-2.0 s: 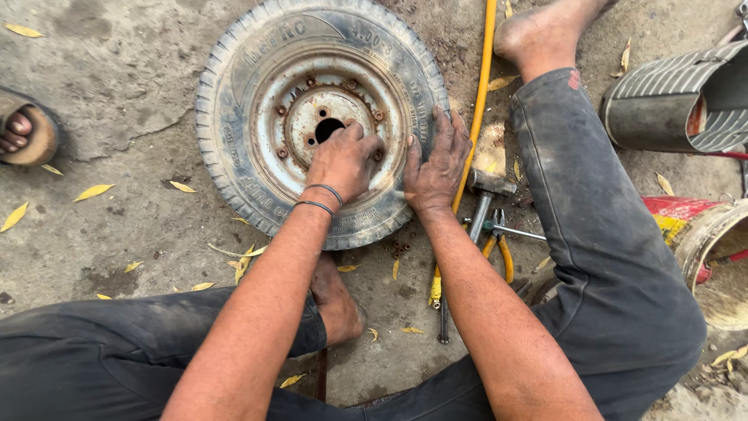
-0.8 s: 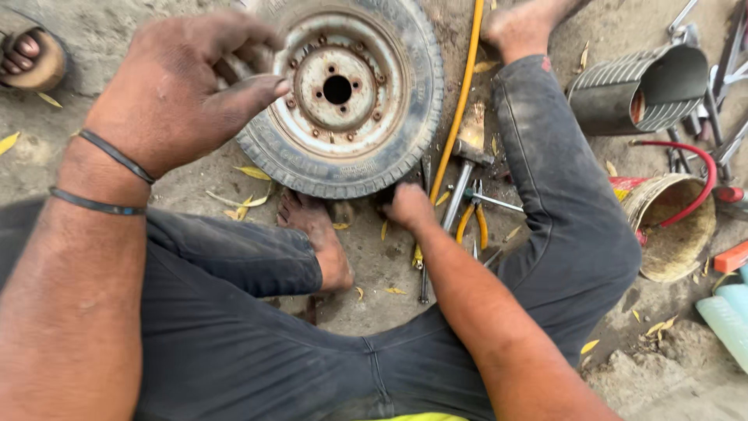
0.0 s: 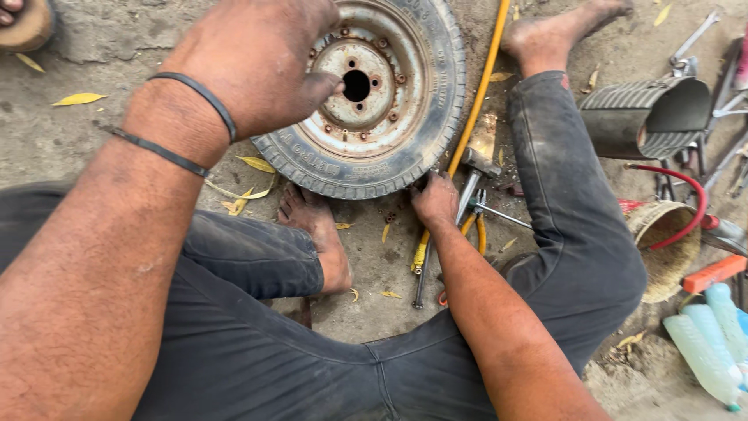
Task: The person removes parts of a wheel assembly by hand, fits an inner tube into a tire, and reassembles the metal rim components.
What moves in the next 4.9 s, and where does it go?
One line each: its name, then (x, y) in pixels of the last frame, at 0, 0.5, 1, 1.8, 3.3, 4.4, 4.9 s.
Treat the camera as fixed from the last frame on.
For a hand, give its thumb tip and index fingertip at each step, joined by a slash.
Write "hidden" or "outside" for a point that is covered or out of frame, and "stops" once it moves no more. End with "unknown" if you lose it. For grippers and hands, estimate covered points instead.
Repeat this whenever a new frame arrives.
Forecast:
left hand: (330, 80)/(329, 25) (341, 90)/(343, 47) (347, 98)/(348, 57) (354, 113)/(358, 61) (341, 108)/(349, 83) (337, 111)/(338, 83) (341, 114)/(339, 82)
right hand: (413, 188)/(426, 178) (410, 211)/(416, 207) (368, 124)/(372, 122) (372, 135)/(374, 129) (366, 122)/(383, 130) (356, 136)/(377, 130) (356, 136)/(379, 129)

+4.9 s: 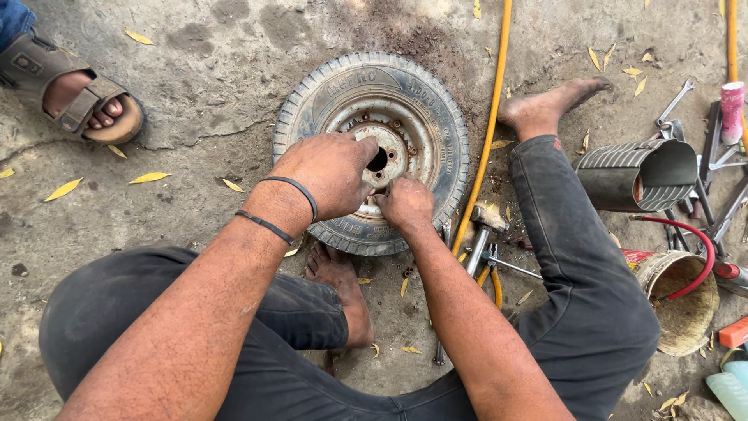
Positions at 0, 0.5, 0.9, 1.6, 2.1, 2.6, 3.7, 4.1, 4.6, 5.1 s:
small rusty nut: hidden hidden hidden hidden hidden hidden hidden (410, 272) (363, 189) hidden
left hand: (364, 188)/(362, 164) (361, 185)/(361, 158) (360, 184)/(359, 161) (361, 187)/(361, 159) (362, 187)/(360, 160) (363, 185)/(364, 156) (367, 174)/(366, 150) (365, 171)/(363, 145) (360, 159)/(357, 123) (375, 180)/(375, 157)
right hand: (374, 201)/(395, 194) (373, 202)/(392, 196) (373, 200)/(393, 196) (372, 201)/(393, 198) (373, 200)/(392, 196) (395, 181)/(406, 182) (433, 255)/(437, 253) (414, 279)/(422, 278) (361, 195)/(365, 190) (353, 189)/(364, 182)

